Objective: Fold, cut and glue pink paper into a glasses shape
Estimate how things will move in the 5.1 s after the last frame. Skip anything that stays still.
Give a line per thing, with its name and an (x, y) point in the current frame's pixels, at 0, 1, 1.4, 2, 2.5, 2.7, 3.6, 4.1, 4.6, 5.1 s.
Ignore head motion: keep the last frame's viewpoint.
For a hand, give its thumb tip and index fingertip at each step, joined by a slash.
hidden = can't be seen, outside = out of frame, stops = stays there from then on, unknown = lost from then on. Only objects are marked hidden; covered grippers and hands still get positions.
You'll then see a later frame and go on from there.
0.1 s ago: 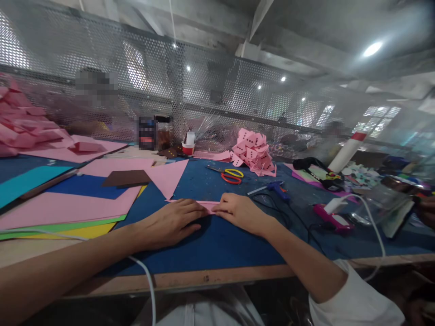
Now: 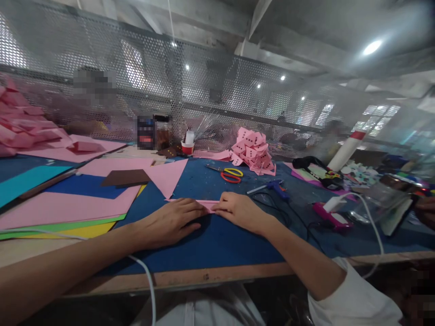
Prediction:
left hand: (200, 226)/(210, 216) (200, 225)/(212, 216) (201, 225)/(212, 216) (201, 226)/(213, 217) (201, 227)/(213, 216) (201, 227)/(213, 216) (208, 209)/(208, 211) (205, 209)/(210, 209) (208, 209)/(210, 209) (200, 211)/(210, 208)
right hand: (217, 213)/(213, 211) (217, 213)/(213, 211) (217, 212)/(213, 210) (215, 219)/(213, 215) (219, 218)/(220, 218) (221, 217)/(223, 218) (221, 210)/(227, 212) (219, 210)/(224, 212) stops

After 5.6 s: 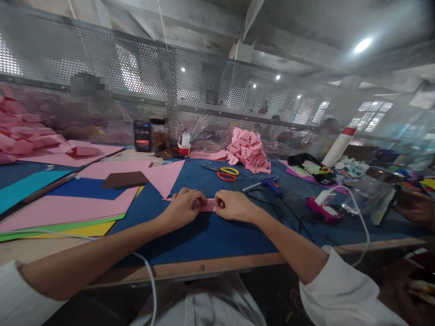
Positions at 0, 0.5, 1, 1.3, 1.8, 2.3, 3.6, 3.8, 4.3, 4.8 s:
left hand: (193, 208)/(206, 205) (197, 209)/(208, 210) (196, 210)/(204, 213) (196, 206)/(201, 213) (196, 206)/(201, 212) (198, 206)/(200, 213) (196, 197)/(203, 197) (197, 197)/(202, 199) (193, 198)/(200, 200) (192, 196)/(200, 196)
right hand: (219, 208)/(219, 207) (215, 207)/(218, 207) (220, 208)/(218, 207) (222, 208)/(218, 208) (216, 207)/(217, 207) (222, 208)/(218, 207) (220, 196)/(217, 197) (220, 195)/(219, 197) (219, 200)/(219, 200) (217, 192)/(217, 193)

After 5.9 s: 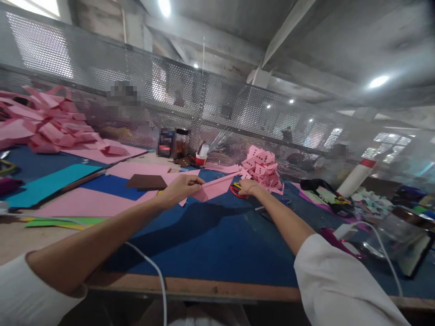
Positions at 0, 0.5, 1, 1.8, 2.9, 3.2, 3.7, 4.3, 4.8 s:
folded pink paper strip: (212, 188) (200, 178) (188, 167) (199, 178) stops
red and yellow handled scissors: (235, 187) (237, 190) (228, 202) (223, 210) stops
left hand: (201, 187)/(206, 187) (189, 179)/(193, 177) (177, 169)/(183, 168) (188, 178)/(192, 176) stops
right hand: (241, 195)/(240, 189) (241, 196)/(244, 194) (228, 216)/(223, 211) (222, 222)/(222, 221) (221, 223)/(224, 222) (221, 222)/(224, 222) stops

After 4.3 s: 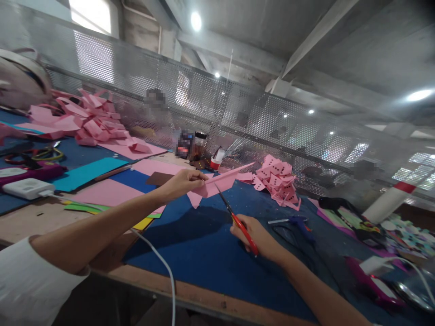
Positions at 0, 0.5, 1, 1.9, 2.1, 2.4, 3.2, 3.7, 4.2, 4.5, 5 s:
folded pink paper strip: (217, 184) (218, 183) (217, 185) (219, 188) (220, 202) (219, 215) (225, 227) (231, 217) (230, 213) stops
red and yellow handled scissors: (237, 219) (235, 219) (234, 218) (251, 203) (247, 202) (244, 197) stops
left hand: (205, 183)/(209, 182) (206, 183)/(209, 182) (206, 184)/(209, 182) (207, 188)/(210, 187) (209, 199)/(213, 199) (206, 210)/(213, 212) (213, 217)/(220, 218) (219, 206)/(222, 210) stops
right hand: (230, 228)/(238, 232) (231, 229)/(237, 232) (231, 229)/(235, 232) (248, 205)/(252, 204) (243, 200)/(247, 202) (260, 189)/(256, 189) (242, 218)/(239, 222) (245, 214)/(243, 214) (234, 224)/(234, 219) (235, 223)/(234, 220) (235, 220)/(233, 219)

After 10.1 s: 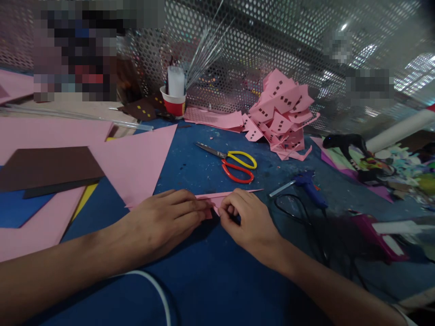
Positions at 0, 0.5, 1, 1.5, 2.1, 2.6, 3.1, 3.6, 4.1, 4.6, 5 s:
right hand: (225, 210)/(225, 215) (225, 210)/(226, 215) (225, 211)/(225, 214) (225, 212)/(225, 215) (226, 211)/(225, 215) (225, 211)/(226, 216) (225, 212)/(226, 216) (232, 209)/(221, 210) (232, 212)/(221, 214) (230, 216)/(218, 219) (228, 220)/(218, 220)

